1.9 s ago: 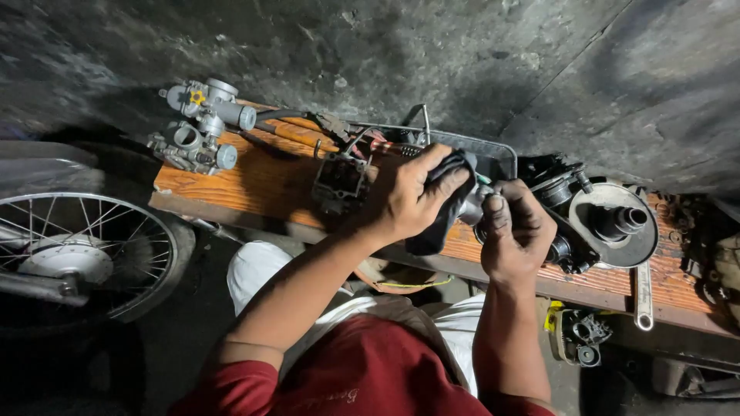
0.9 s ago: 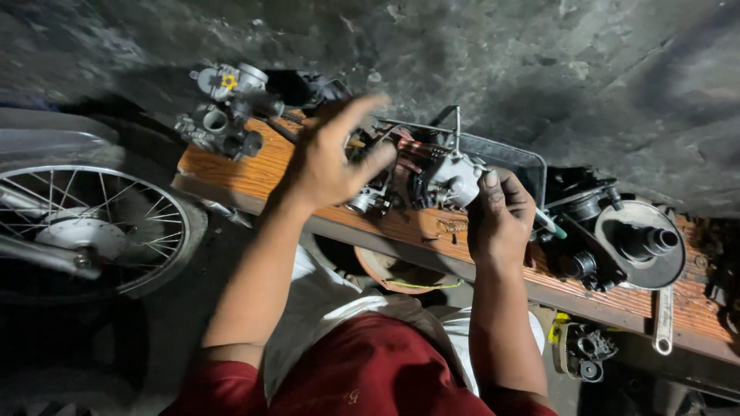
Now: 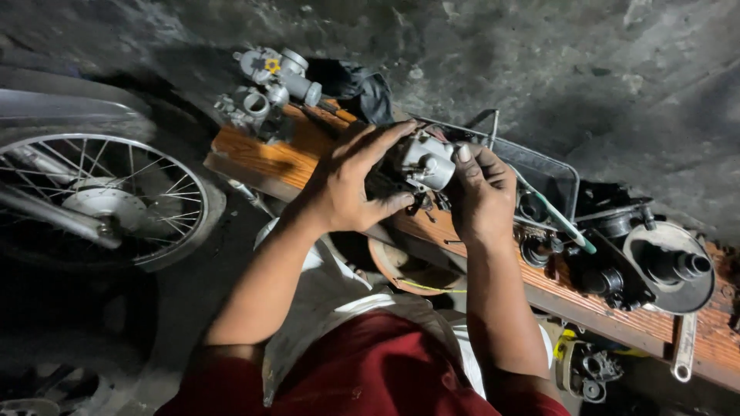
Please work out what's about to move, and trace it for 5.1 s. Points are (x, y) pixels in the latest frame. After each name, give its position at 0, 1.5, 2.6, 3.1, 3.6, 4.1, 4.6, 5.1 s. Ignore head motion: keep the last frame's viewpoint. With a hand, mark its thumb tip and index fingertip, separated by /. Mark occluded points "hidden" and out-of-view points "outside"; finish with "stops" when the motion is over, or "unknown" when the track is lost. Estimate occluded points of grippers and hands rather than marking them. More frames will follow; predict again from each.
silver carburetor float bowl: (425, 162) (404, 146) (408, 168) (407, 170) (406, 170) (407, 171) (411, 174) (412, 179)
left hand: (418, 200)/(416, 125) (400, 174)/(410, 132) (397, 189)/(406, 147) (397, 190)/(404, 151) (399, 190)/(401, 153) (396, 189)/(400, 155) (399, 195)/(402, 157) (404, 199)/(407, 160)
right hand: (465, 147)/(449, 154) (431, 183)/(451, 150) (412, 188)/(431, 157) (409, 191)/(428, 161) (411, 190)/(427, 159) (413, 193)/(429, 162) (416, 191)/(433, 162) (420, 200)/(439, 170)

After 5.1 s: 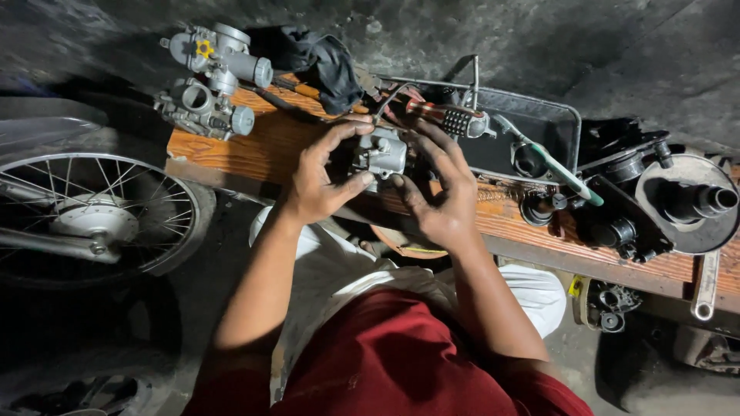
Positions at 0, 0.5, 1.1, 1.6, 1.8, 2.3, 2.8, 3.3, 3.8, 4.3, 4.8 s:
dark open carburetor body: (382, 179) (390, 180) (385, 180) (373, 172) (371, 172) (367, 171) (369, 169) (371, 174) (389, 178) stops
left hand: (376, 177)/(372, 130) (384, 187)/(374, 129) (396, 190)/(375, 130) (388, 179)/(371, 124) (387, 182)/(374, 123) (386, 181)/(374, 122) (386, 183)/(377, 122) (389, 170)/(378, 121) (396, 185)/(373, 123) stops
right hand: (394, 175)/(409, 137) (484, 230)/(494, 224) (474, 220)/(477, 220) (408, 189)/(410, 171) (399, 188)/(403, 177) (392, 185)/(394, 174) (386, 191)/(391, 179) (391, 218)/(386, 174) (456, 234)/(466, 191) (458, 197)/(473, 183) (450, 191)/(459, 176)

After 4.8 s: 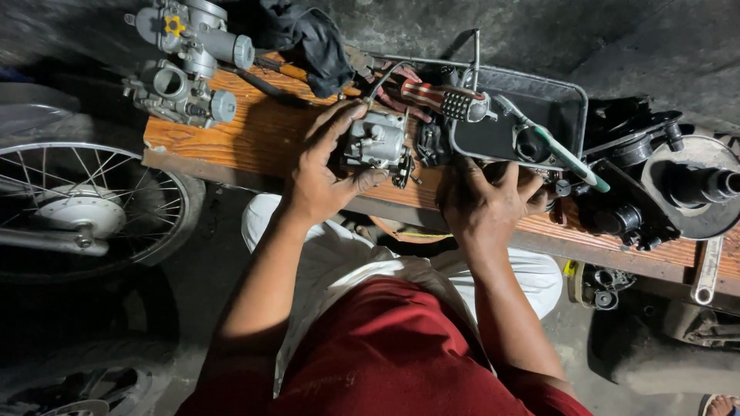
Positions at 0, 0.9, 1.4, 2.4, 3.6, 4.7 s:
left hand: (391, 173)/(365, 108) (392, 174)/(367, 108) (379, 170)/(377, 145) (363, 142)/(358, 137) (349, 130)/(355, 136) (349, 128)/(354, 136)
right hand: (447, 175)/(457, 159) (441, 217)/(454, 182) (436, 195)/(447, 181) (421, 166)/(425, 160) (390, 162)/(388, 157) (400, 165)/(393, 150)

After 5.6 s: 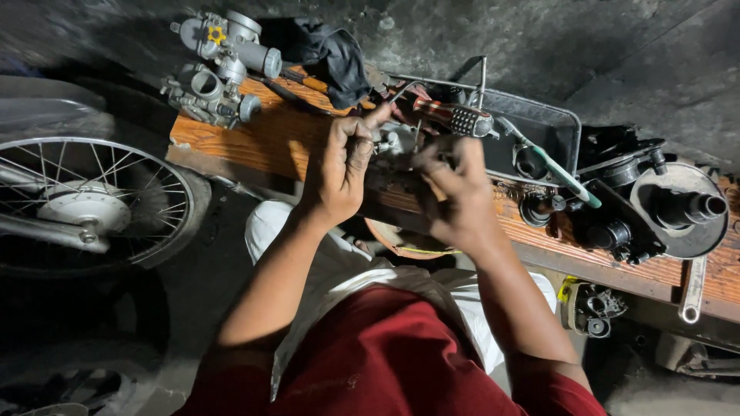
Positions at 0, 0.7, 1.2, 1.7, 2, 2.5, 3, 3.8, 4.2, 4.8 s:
left hand: (371, 136)/(374, 147) (439, 183)/(436, 177) (421, 185)/(411, 162) (420, 164)/(366, 117) (417, 164)/(367, 112) (415, 167)/(373, 116) (418, 172)/(375, 119) (394, 171)/(391, 157) stops
right hand: (415, 177)/(410, 164) (448, 185)/(459, 175) (441, 174)/(446, 168) (445, 173)/(447, 175) (443, 164)/(442, 175) (439, 159)/(436, 168) (436, 172)/(455, 143) (422, 130)/(423, 124) (429, 132)/(427, 129) (429, 135)/(421, 131)

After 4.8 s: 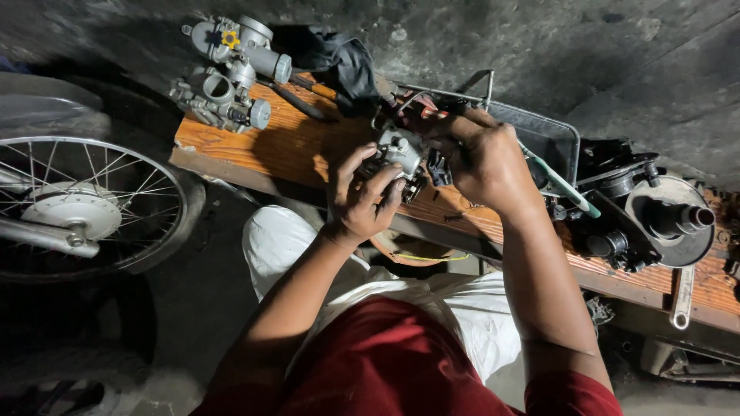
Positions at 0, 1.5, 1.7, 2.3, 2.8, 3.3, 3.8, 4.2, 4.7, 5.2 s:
stars-and-stripes handled screwdriver: (465, 125) (465, 125) (465, 125) hidden hidden hidden hidden (448, 121) (541, 83) (513, 83)
left hand: (400, 176)/(403, 164) (402, 178)/(378, 149) (400, 178)/(376, 148) (399, 179)/(378, 149) (399, 180)/(379, 151) (399, 181)/(380, 152) (399, 180)/(381, 154) (401, 181)/(380, 152) (399, 182)/(371, 146) (398, 179)/(389, 162)
right hand: (441, 143)/(434, 138) (456, 167)/(460, 179) (450, 176)/(454, 168) (451, 123)/(449, 103) (401, 115)/(398, 103) (400, 127)/(396, 111) (418, 122)/(413, 97) (460, 146)/(470, 110) (529, 89)/(560, 61) (507, 100)/(566, 0)

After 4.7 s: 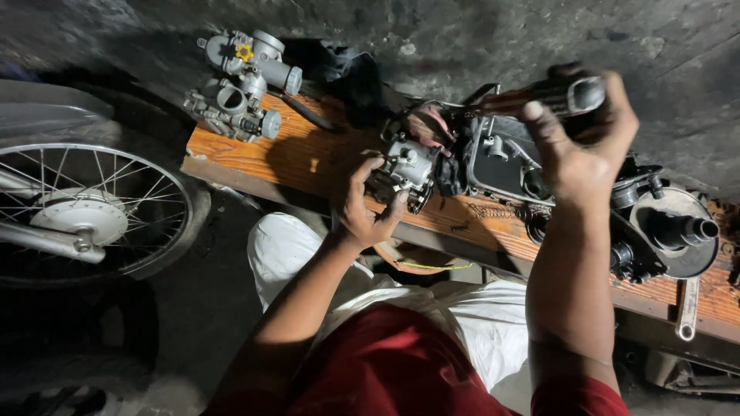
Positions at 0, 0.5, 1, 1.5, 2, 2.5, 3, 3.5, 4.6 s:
dark open carburetor body: (399, 190) (413, 192) stops
stars-and-stripes handled screwdriver: (541, 99) (510, 102) (481, 103) (468, 98) (453, 82) (438, 106) (434, 108) (431, 105) (437, 108)
left hand: (403, 194)/(375, 159) (402, 191)/(394, 174) (400, 187)/(395, 174) (401, 187)/(395, 175) (401, 186)/(397, 171) (399, 183)/(391, 171) stops
right hand: (529, 106)/(558, 79) (508, 119)/(563, 26) (476, 130)/(519, 36) (457, 124)/(506, 30) (454, 107)/(475, 11) (465, 120)/(440, 55) (458, 130)/(434, 61) (426, 135)/(439, 63) (453, 134)/(429, 57)

